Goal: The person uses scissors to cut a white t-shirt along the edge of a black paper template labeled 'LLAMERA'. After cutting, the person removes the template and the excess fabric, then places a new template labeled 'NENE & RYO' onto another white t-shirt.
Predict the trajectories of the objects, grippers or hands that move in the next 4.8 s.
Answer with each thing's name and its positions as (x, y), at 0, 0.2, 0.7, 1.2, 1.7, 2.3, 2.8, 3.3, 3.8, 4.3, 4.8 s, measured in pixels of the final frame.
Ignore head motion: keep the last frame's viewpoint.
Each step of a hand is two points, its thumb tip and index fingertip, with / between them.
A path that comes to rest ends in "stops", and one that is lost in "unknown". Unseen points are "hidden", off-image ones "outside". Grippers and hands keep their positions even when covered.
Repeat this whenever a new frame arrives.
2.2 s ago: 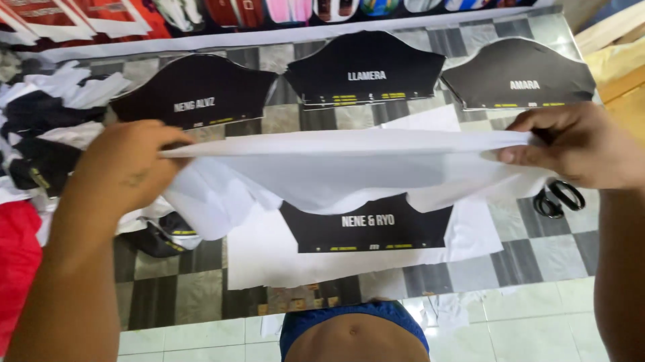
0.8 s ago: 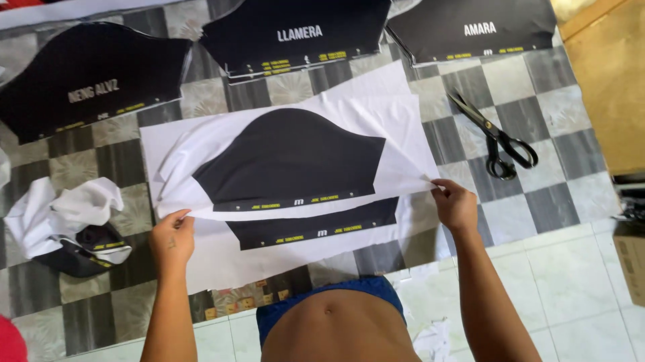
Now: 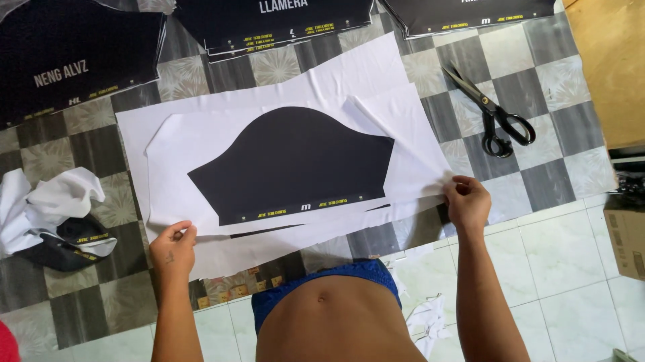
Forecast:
white fabric with plain black sleeve print: (295, 166) (297, 168) (300, 172) (300, 173) (302, 174) (301, 171) (302, 170) (303, 170) (313, 167) (307, 169) (303, 170)
left hand: (196, 231)/(192, 224) (195, 234)/(192, 228) (197, 236)/(193, 231) (197, 238)/(194, 233) (207, 233)/(190, 218) (207, 236)/(191, 222) (205, 235)/(190, 222) (197, 235)/(181, 222) (167, 238)/(164, 234) (164, 237)/(164, 235) (165, 236)/(149, 225)
right hand: (445, 187)/(452, 180) (446, 191)/(456, 181) (450, 195)/(460, 185) (449, 198)/(460, 186) (430, 142)/(432, 126) (420, 102)/(426, 102) (429, 100)/(431, 101) (436, 98)/(440, 100) (462, 185)/(463, 177) (438, 190)/(449, 188) (440, 192)/(448, 193)

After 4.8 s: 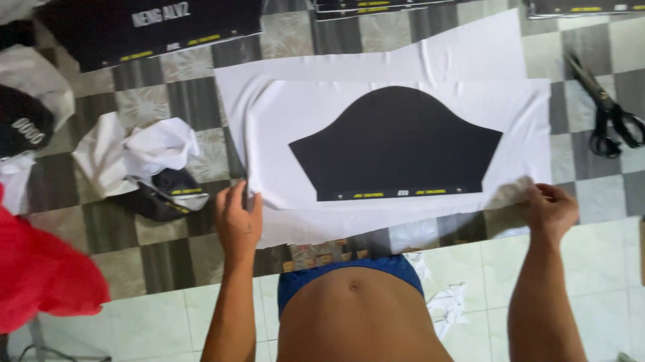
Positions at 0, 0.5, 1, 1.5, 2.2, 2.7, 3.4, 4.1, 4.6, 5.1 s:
white fabric with plain black sleeve print: (397, 144) (384, 148) (384, 147) (382, 148) (395, 146) (380, 152) (391, 149) (395, 150) (397, 152) (387, 157)
left hand: (257, 196)/(244, 183) (247, 193)/(239, 185) (253, 194)/(249, 190) (248, 193)/(245, 191) (256, 196)/(252, 197) (246, 202)/(240, 204) (252, 204)/(249, 207) (254, 208)/(252, 212) (256, 214)/(256, 218) (252, 203)/(244, 190)
right hand: (528, 183)/(534, 184) (515, 190)/(526, 188) (520, 188)/(527, 187) (538, 186)/(542, 185) (537, 189)/(545, 189) (538, 195)/(545, 194) (538, 192)/(546, 196) (544, 192)/(551, 200) stops

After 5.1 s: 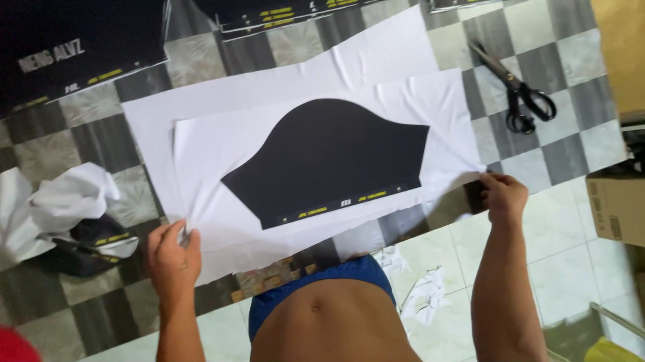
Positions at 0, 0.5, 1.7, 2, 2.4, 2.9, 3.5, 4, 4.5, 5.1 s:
white fabric with plain black sleeve print: (331, 161) (330, 167) (345, 159) (343, 161) (336, 166) (333, 167) (334, 163) (341, 155) stops
left hand: (193, 233)/(182, 220) (171, 162)/(165, 154) (182, 134)/(178, 128) (179, 133)/(176, 127) (176, 138)/(172, 134) (169, 141)/(166, 137) (164, 142)/(164, 137) (167, 173)/(154, 163) (202, 247)/(200, 246) (215, 249)/(210, 242)
right hand: (481, 173)/(485, 178) (481, 105)/(478, 105) unknown

